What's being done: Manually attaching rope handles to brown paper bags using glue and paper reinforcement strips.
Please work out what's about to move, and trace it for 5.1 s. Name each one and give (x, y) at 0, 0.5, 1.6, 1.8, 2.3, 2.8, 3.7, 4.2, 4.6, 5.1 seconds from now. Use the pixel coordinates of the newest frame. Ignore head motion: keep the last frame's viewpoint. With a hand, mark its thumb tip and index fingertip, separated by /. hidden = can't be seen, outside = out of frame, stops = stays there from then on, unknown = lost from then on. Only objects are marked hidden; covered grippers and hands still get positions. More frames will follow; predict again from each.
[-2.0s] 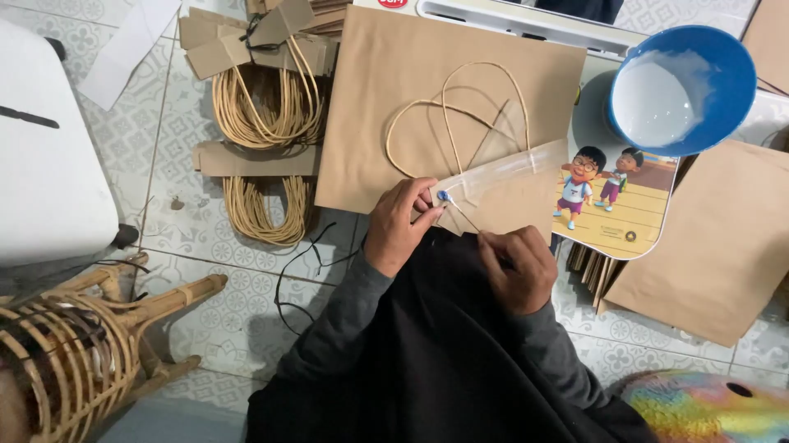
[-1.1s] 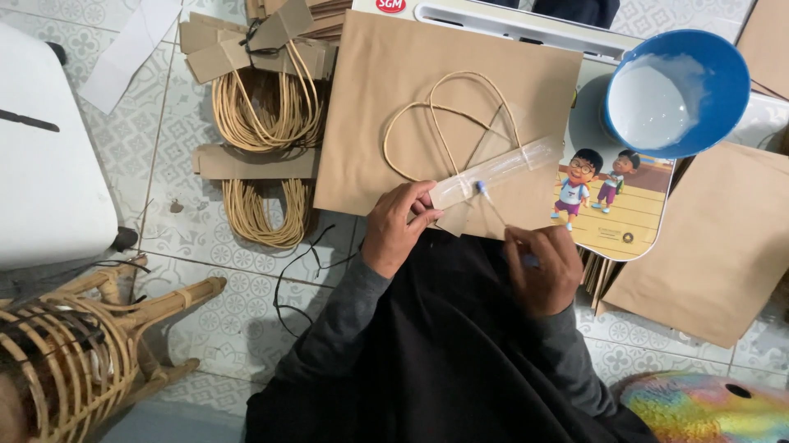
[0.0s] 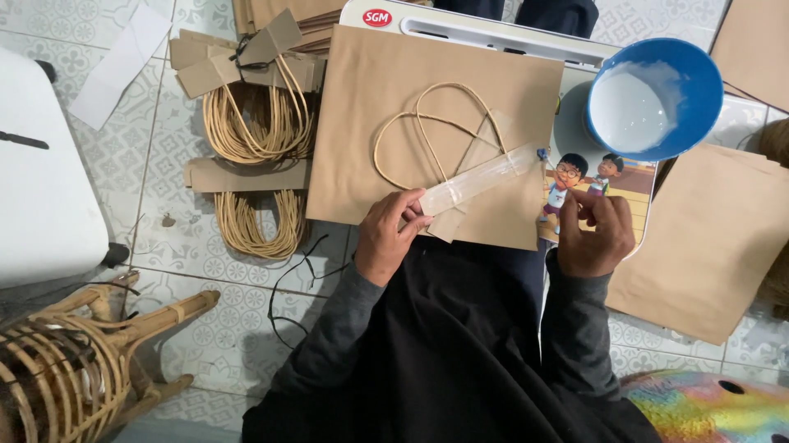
brown paper bag: (433, 133) (433, 133) (433, 133) (433, 133) (433, 133) (445, 120) (431, 107) stops
rope handle with paper strip: (476, 174) (477, 172) (477, 172) (483, 181) (668, 286) (736, 367) (579, 281) (501, 274) (475, 265) (486, 256)
rope handle with paper strip: (439, 149) (439, 149) (439, 149) (439, 149) (439, 149) (461, 155) (421, 135) stops
thin glue brush with blue tip: (558, 180) (475, 211) (656, 135) (658, 138) (645, 145) stops
left hand: (436, 219)/(423, 191) (436, 218)/(423, 192) (428, 220)/(417, 191) (427, 226)/(420, 195) (506, 277)/(505, 207) (477, 236)/(481, 234) (454, 226)/(464, 168) (450, 229)/(461, 176) (449, 203)/(442, 203) (452, 204)/(447, 204)
right hand: (573, 194)/(571, 195) (492, 227)/(496, 223) (677, 164)/(680, 170) (691, 134)/(704, 133) (692, 263)/(706, 235) (776, 287)/(784, 280) (592, 263)/(595, 249) (537, 265)/(541, 251) (515, 256)/(518, 243) (520, 207)/(521, 199)

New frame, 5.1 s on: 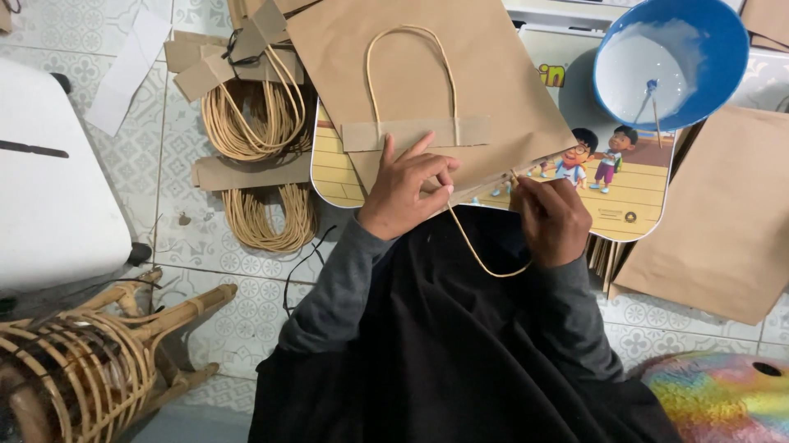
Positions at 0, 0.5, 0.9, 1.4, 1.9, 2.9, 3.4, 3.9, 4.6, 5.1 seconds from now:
brown paper bag: (427, 92) (426, 93) (427, 91) (427, 91) (427, 91) (421, 89) (421, 88) (416, 89) (425, 128) (418, 140)
rope handle with paper strip: (487, 240) (484, 238) (487, 237) (487, 236) (488, 236) (484, 244) (470, 242) (482, 248) (511, 302) (628, 354)
rope handle with paper strip: (414, 119) (415, 119) (416, 118) (417, 118) (418, 118) (412, 120) (412, 120) (412, 120) (422, 154) (240, 131)
left hand: (448, 189)/(443, 189) (449, 189)/(446, 186) (449, 190)/(446, 188) (450, 190)/(447, 189) (451, 190)/(448, 189) (431, 210)/(448, 191) (434, 204)/(444, 188) (419, 206)/(441, 194) (396, 189)/(397, 156) (246, 205)/(198, 151)
right hand: (521, 187)/(521, 179) (521, 189)/(519, 181) (520, 189)/(519, 183) (522, 189)/(521, 182) (522, 189)/(520, 183) (524, 158)/(533, 129) (481, 190)/(477, 164) (537, 189)/(501, 177) (520, 208)/(504, 187) (578, 210)/(553, 198)

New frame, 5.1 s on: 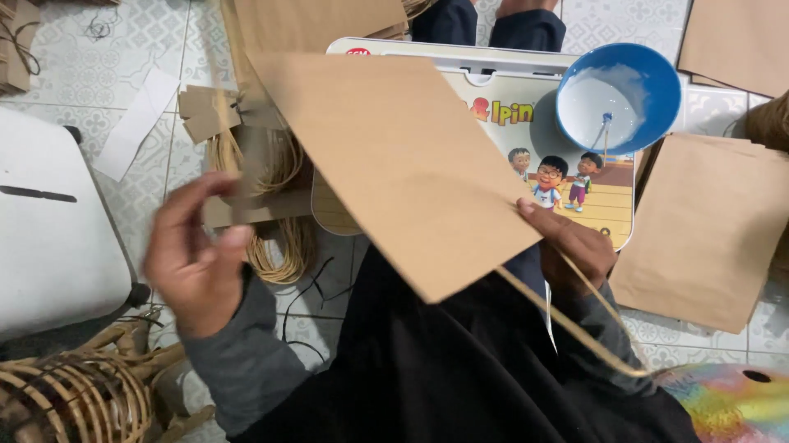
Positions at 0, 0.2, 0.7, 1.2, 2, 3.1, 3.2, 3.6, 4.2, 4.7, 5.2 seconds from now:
brown paper bag: (401, 166) (492, 123) (414, 158) (410, 151) stops
rope handle with paper strip: (579, 320) (685, 261) (549, 239) (538, 211) stops
rope handle with paper strip: (247, 160) (85, 224) (437, 155) (475, 188) (478, 186) stops
thin glue brush with blue tip: (605, 141) (605, 141) (605, 141) (613, 131) (643, 137) (487, 214) (527, 193) (478, 227) (485, 224) (546, 195) (555, 187)
left hand: (251, 223)/(209, 178) (151, 285)/(90, 241) (410, 203)/(401, 177) (445, 228)/(430, 182) (438, 230)/(432, 197) (448, 219)/(435, 198) stops
right hand: (545, 222)/(522, 212) (534, 241)/(530, 234) (485, 246)/(470, 257) (601, 169)/(613, 138) (681, 161)/(685, 154) (503, 228)/(504, 222) (543, 210)/(539, 207) (491, 245)/(492, 240) (494, 242)/(493, 240) (545, 212)/(541, 210) (573, 198)/(569, 191)

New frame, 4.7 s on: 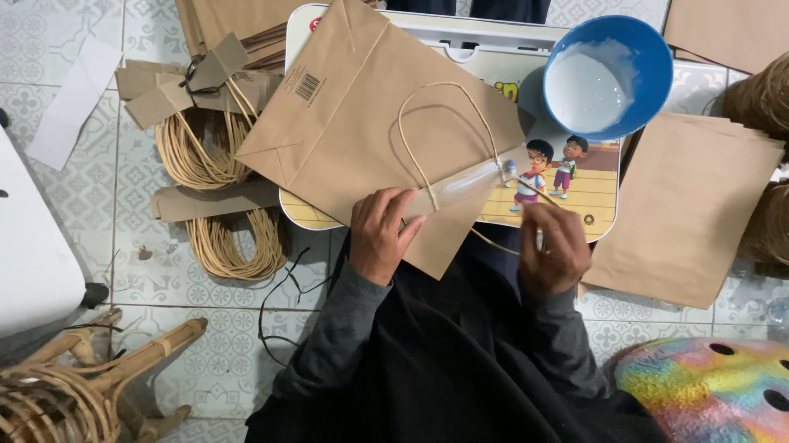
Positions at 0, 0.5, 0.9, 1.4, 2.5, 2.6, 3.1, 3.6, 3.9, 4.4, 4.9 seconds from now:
thin glue brush with blue tip: (531, 188) (538, 179) (445, 218) (455, 215) (465, 205) (465, 206) (492, 203) (443, 229) (527, 196) (480, 213) (452, 224)
right hand: (530, 207)/(526, 206) (558, 192)/(555, 185) (459, 236)/(458, 233) (471, 235)/(466, 233) (492, 217)/(489, 215) (489, 225)/(483, 220) (520, 213)/(518, 213) (467, 245)/(464, 240) (545, 210)/(540, 209) (509, 219)/(504, 220) (470, 237)/(465, 236)

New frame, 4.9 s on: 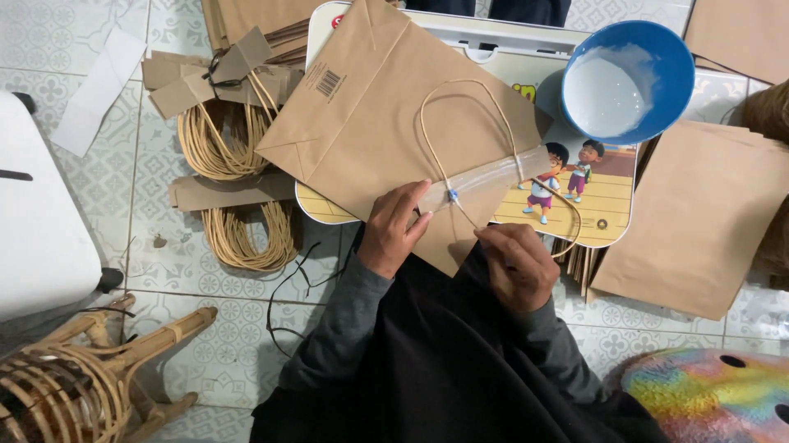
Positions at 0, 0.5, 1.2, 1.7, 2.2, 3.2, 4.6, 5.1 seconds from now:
rope handle with paper strip: (478, 170) (479, 168) (480, 170) (479, 170) (480, 169) (478, 173) (602, 274) (651, 259)
thin glue brush with blue tip: (467, 217) (556, 185) (567, 188) (512, 198) (446, 219) (628, 140) (631, 131) (631, 131)
left hand: (432, 211)/(431, 177) (433, 211)/(431, 178) (433, 210)/(431, 178) (432, 211)/(430, 180) (432, 213)/(430, 181) (424, 217)/(423, 183) (472, 289)/(484, 267) (462, 239)/(498, 193)
right hand: (483, 233)/(478, 232) (568, 200)/(560, 199) (585, 201)/(579, 200) (538, 205)/(532, 205) (465, 236)/(461, 233) (638, 174)/(640, 165) (635, 215)/(645, 202) unknown

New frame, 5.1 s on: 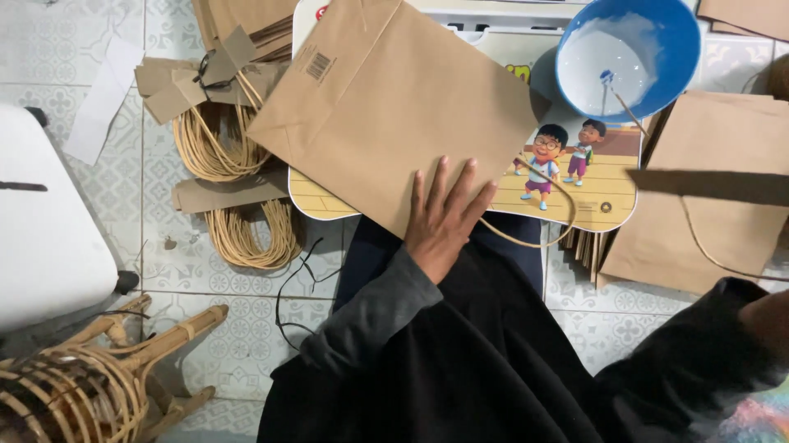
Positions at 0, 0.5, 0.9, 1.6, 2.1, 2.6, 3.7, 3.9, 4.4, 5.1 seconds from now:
brown paper bag: (397, 121) (390, 97) (394, 100) (398, 97) (394, 95) stops
rope handle with paper strip: (540, 212) (511, 212) (506, 184) (510, 184) (511, 220) (506, 222) stops
rope handle with paper strip: (657, 241) (701, 227) (525, 247) (482, 211) (496, 236) (492, 236) stops
left hand: (460, 231)/(490, 182) (443, 210)/(444, 173) (433, 201)/(436, 171) (436, 195)/(442, 169) (440, 207)/(440, 172) (435, 209)/(433, 174) stops

